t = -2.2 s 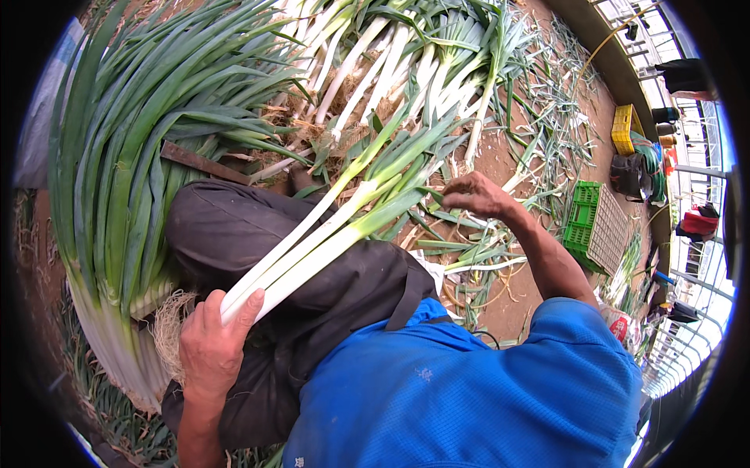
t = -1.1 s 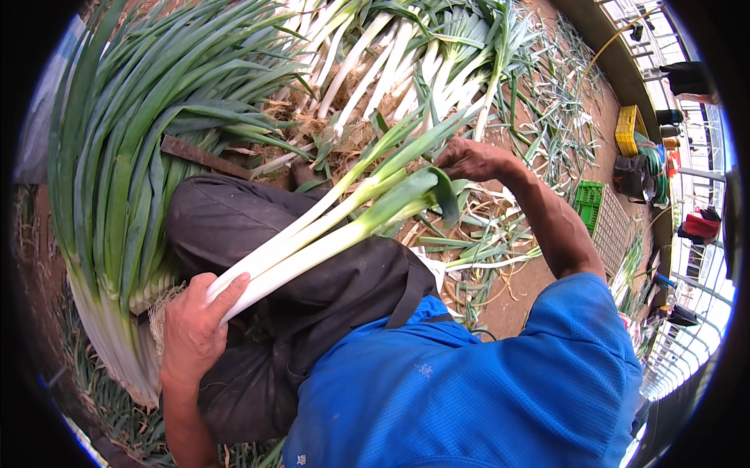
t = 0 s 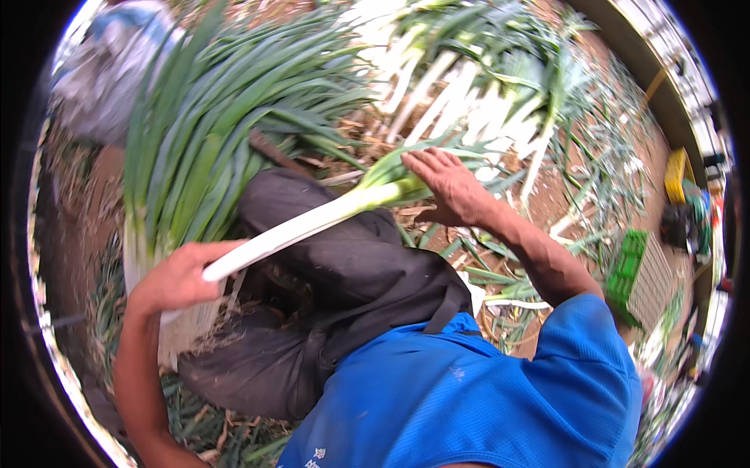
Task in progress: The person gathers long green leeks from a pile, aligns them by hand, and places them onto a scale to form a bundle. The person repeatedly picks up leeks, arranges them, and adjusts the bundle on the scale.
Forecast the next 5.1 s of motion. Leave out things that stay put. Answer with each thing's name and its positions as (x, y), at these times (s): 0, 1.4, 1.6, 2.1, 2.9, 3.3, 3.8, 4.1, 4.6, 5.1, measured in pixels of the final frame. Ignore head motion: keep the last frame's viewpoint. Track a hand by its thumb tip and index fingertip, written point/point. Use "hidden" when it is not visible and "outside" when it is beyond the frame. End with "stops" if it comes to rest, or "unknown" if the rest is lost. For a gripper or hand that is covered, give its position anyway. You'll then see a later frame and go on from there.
bunch of three leeks: (357, 199) (146, 259) (148, 258) (153, 268) (158, 277) (158, 276) (158, 283) (160, 287) (160, 285) (160, 281)
left hand: (217, 294)/(249, 247) (162, 315)/(142, 292) (163, 311)/(142, 289) (162, 313)/(146, 310) (160, 313)/(150, 315) (159, 316)/(149, 315) (168, 316)/(152, 311) (173, 314)/(159, 313) (157, 317)/(152, 315) (158, 320)/(153, 320)
right hand: (423, 215)/(406, 156) (147, 233)/(134, 211) (149, 243)/(132, 219) (154, 243)/(146, 230) (153, 238)/(150, 228) (168, 247)/(146, 247) (170, 259)/(154, 262) (168, 261)/(161, 262) (167, 262)/(155, 265) (168, 268)/(147, 255)

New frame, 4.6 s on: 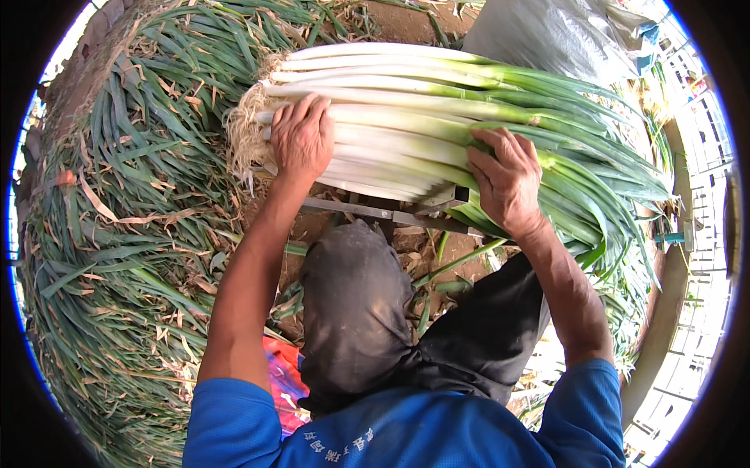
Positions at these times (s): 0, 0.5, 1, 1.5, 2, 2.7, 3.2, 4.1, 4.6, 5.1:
bunch of three leeks: (416, 136) (419, 137) (429, 138) (442, 146) (427, 152) (436, 142) (441, 143) (404, 113) (460, 142) (401, 113)
left hand: (331, 113)/(325, 99) (325, 114)/(320, 105) (316, 93)/(311, 93) (310, 97)/(307, 96) (297, 98)/(294, 96) (312, 98)/(306, 75) (314, 99)/(308, 78) (286, 86)/(286, 70) (273, 76)/(271, 64) (273, 69)/(274, 57)
right hand: (475, 166)/(472, 148) (465, 165)/(479, 130) (463, 166)/(479, 129) (575, 224)/(603, 181) (576, 219)/(581, 181) (696, 250)/(697, 239) (558, 137)/(559, 141) (536, 270)/(570, 258) (598, 190)/(612, 200) (583, 209)/(578, 211)

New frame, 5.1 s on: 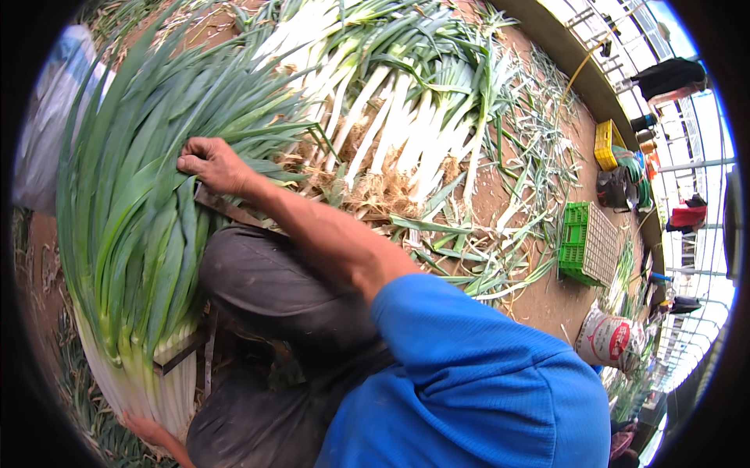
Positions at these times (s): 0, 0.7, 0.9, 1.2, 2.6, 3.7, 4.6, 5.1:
bunch of three leeks: (141, 310) hidden hidden hidden hidden (135, 361) stops
long green leek: hidden (446, 144) (432, 141) (441, 148) (440, 127) (394, 102) (106, 365) (111, 351)
long green leek: hidden hidden hidden (425, 143) (424, 127) (395, 178) hidden hidden
left hand: (129, 415)/(121, 410) (121, 397)/(111, 392) (120, 401)/(110, 397) (119, 396)/(110, 392) (131, 394)/(123, 395) (143, 416)/(136, 415) (134, 410)/(139, 413) (132, 408)/(131, 412)
right hand: (176, 168)/(184, 169) (423, 180)/(418, 183) (416, 168)/(428, 169) (419, 170)/(440, 171) (431, 139)/(425, 144) (414, 98)/(406, 86) (99, 356)/(87, 342) (109, 352)/(101, 329)

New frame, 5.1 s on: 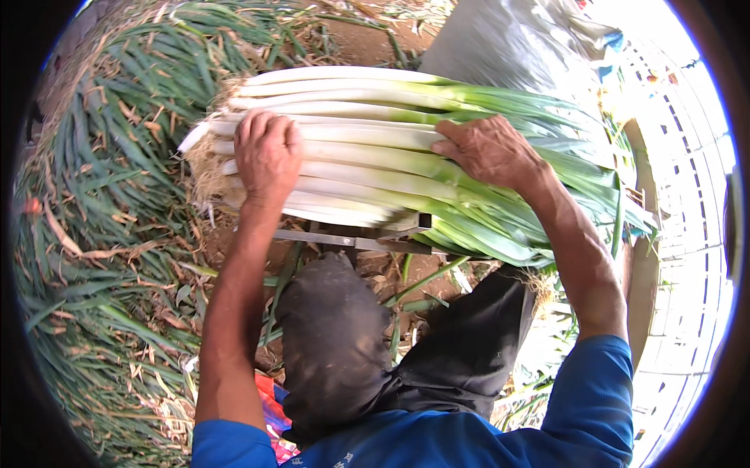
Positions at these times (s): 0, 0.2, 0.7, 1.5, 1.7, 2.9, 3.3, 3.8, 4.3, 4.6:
long green leek: (416, 136) (430, 138) (439, 142) (436, 131) (436, 131) (436, 131) hidden hidden hidden hidden
long green leek: hidden hidden hidden (512, 329) (513, 335) (465, 113) (409, 121) (432, 131) (427, 132) (410, 123)
left hand: (293, 124)/(286, 119) (296, 125)/(290, 124) (276, 125)/(272, 109) (251, 106)/(251, 89) (255, 101)/(254, 85) (294, 124)/(283, 121) (300, 126)/(275, 105) (289, 123)/(283, 109) (289, 127)/(280, 98) (304, 124)/(293, 97)
right hand: (439, 145)/(457, 138) (463, 144)/(482, 142) (486, 135)/(495, 142) (523, 331)/(525, 316) (516, 332)/(519, 328) (383, 113)/(381, 92) (371, 116)/(369, 108) (379, 123)/(379, 126) (411, 118)/(412, 121) (436, 119)/(441, 121)

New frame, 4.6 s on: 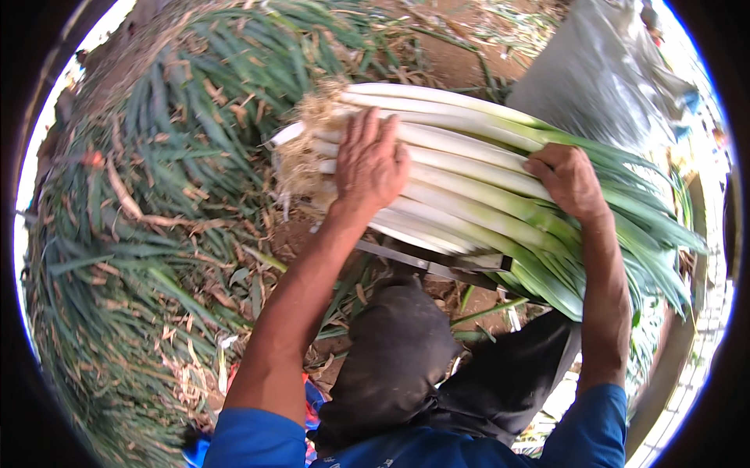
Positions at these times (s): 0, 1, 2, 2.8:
long green leek: (504, 160) (515, 160) (504, 164) (542, 186)
left hand: (402, 143)/(394, 114) (395, 141)/(386, 123) (321, 111)/(308, 93) (431, 143)/(412, 116)
right hand: (530, 161)/(533, 163) (476, 181)/(502, 144) (475, 186)/(496, 146) (568, 185)/(581, 179)

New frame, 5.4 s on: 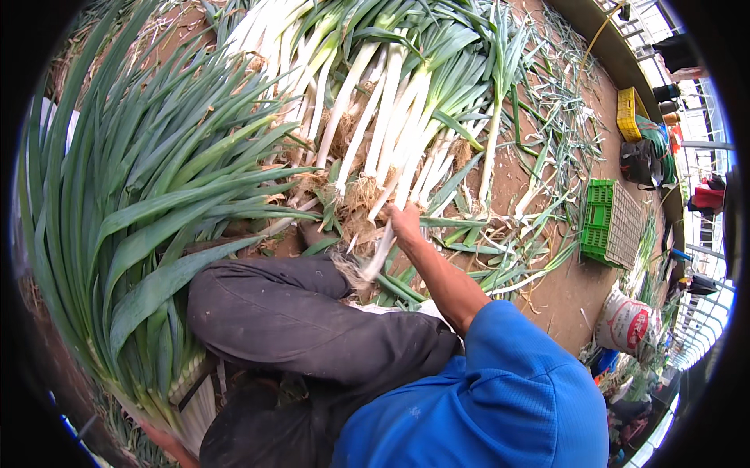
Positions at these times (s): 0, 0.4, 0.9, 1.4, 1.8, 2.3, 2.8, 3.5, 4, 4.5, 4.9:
long green leek: (412, 126) (412, 126) (425, 129) (476, 130) (458, 100) (412, 102) (403, 118) (396, 98) (350, 194) (352, 207) (352, 207)
thick green leek: (354, 80) (354, 80) (354, 80) (354, 80) (354, 80) (354, 80) (364, 91) (378, 65) (315, 173) (309, 196) (286, 180)
left hand: (140, 418)/(133, 412) (139, 410)/(132, 406) (139, 410)/(133, 403) (139, 412)/(132, 406) (143, 416)/(135, 411) (151, 421)/(143, 416) (160, 423)/(143, 423) (154, 421)/(145, 416) (144, 411)/(139, 406) unknown
right hand: (389, 205)/(390, 205) (402, 182)/(406, 184) (400, 172)/(405, 172) (467, 152)/(464, 151) (427, 123)/(433, 119) (381, 113)/(389, 108) (339, 117)/(344, 121) (368, 95)/(361, 101) (331, 225)/(342, 263) (325, 193)/(310, 183) (312, 162)/(299, 163)

